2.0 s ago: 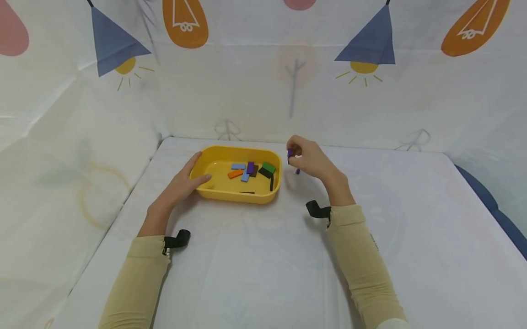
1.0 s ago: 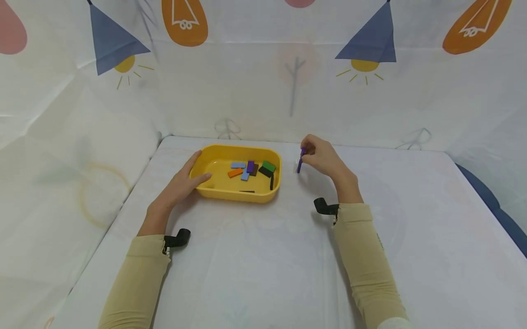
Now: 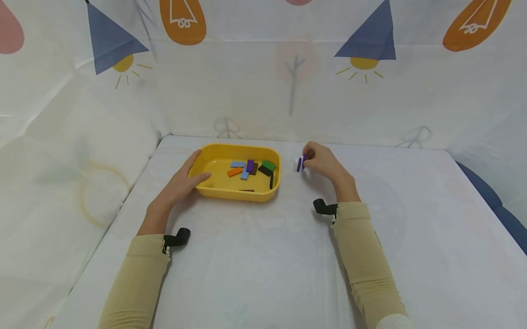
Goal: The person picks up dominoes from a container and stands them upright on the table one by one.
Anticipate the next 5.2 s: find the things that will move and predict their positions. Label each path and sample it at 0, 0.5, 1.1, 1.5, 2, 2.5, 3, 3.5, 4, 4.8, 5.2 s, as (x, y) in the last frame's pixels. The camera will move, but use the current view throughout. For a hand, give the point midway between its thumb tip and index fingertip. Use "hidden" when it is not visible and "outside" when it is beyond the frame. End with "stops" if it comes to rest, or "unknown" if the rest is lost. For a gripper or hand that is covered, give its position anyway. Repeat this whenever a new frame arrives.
right hand: (307, 159) (307, 163) (306, 164) (306, 164) (305, 163) (307, 157) (300, 150) (284, 154) (271, 162) (265, 174) (264, 176)

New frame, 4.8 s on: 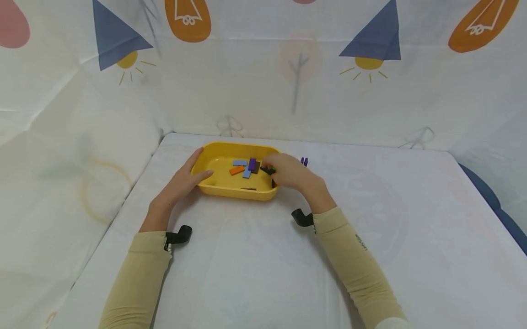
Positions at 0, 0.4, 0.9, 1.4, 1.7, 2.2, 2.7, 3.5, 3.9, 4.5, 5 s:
black domino: (273, 183) hidden hidden hidden (265, 183) (264, 180) (264, 176) (265, 178) (266, 177) (267, 173) (269, 164)
right hand: (268, 173) (267, 175) (265, 179) (265, 179) (266, 182) (266, 183) (266, 181) (266, 182) (269, 179) (264, 177) (264, 171)

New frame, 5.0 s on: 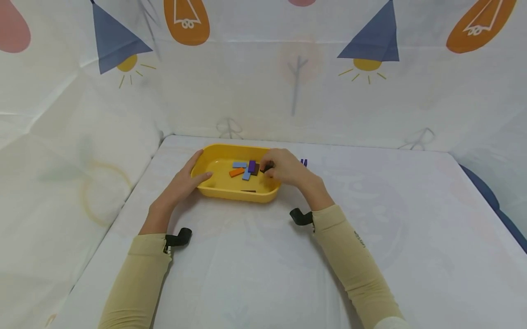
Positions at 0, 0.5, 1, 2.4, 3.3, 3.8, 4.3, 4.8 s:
black domino: (268, 165) (275, 158) (283, 155) (310, 149) (311, 160) (310, 166) stops
right hand: (263, 173) (268, 165) (276, 158) (304, 153) (310, 157) (310, 161) stops

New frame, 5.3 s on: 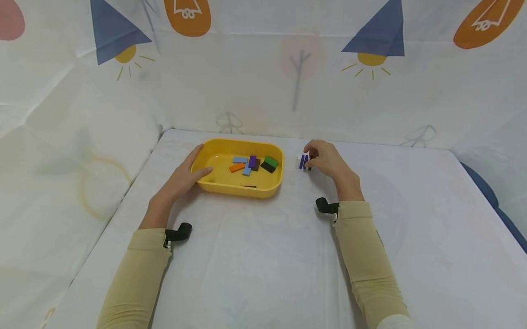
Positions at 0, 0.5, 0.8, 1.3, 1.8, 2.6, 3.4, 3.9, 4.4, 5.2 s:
right hand: (307, 158) (307, 159) (307, 160) (307, 159) (305, 156) (296, 147) (276, 153) (264, 160) (260, 163) (260, 171)

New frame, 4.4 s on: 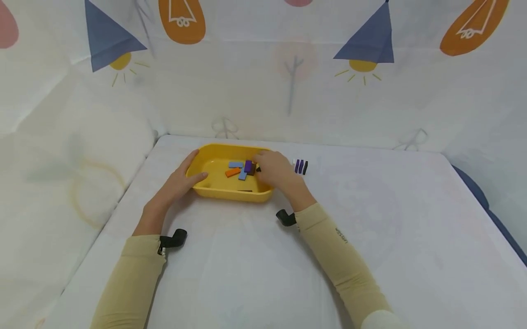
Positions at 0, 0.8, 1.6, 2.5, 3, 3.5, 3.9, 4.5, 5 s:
black domino: (259, 169) (255, 174) (256, 180) (257, 181) (258, 180) (257, 180) (259, 181) stops
right hand: (256, 168) (256, 175) (255, 174) (256, 180) (257, 177) (259, 178) (256, 176) (253, 174) (253, 172)

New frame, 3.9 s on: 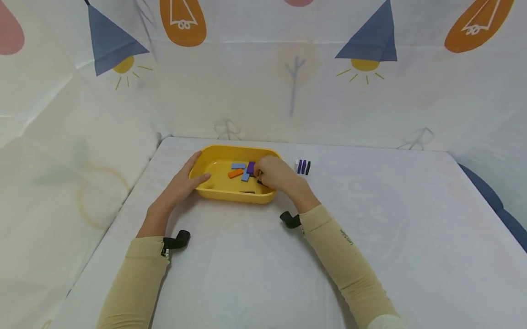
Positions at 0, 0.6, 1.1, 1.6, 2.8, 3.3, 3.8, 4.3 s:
green domino: (260, 172) (260, 170) (261, 167) (261, 168) (275, 159) (281, 156) (286, 153) (292, 153)
right hand: (258, 177) (255, 175) (255, 173) (260, 168) (274, 155) (280, 153) (284, 150) (291, 148)

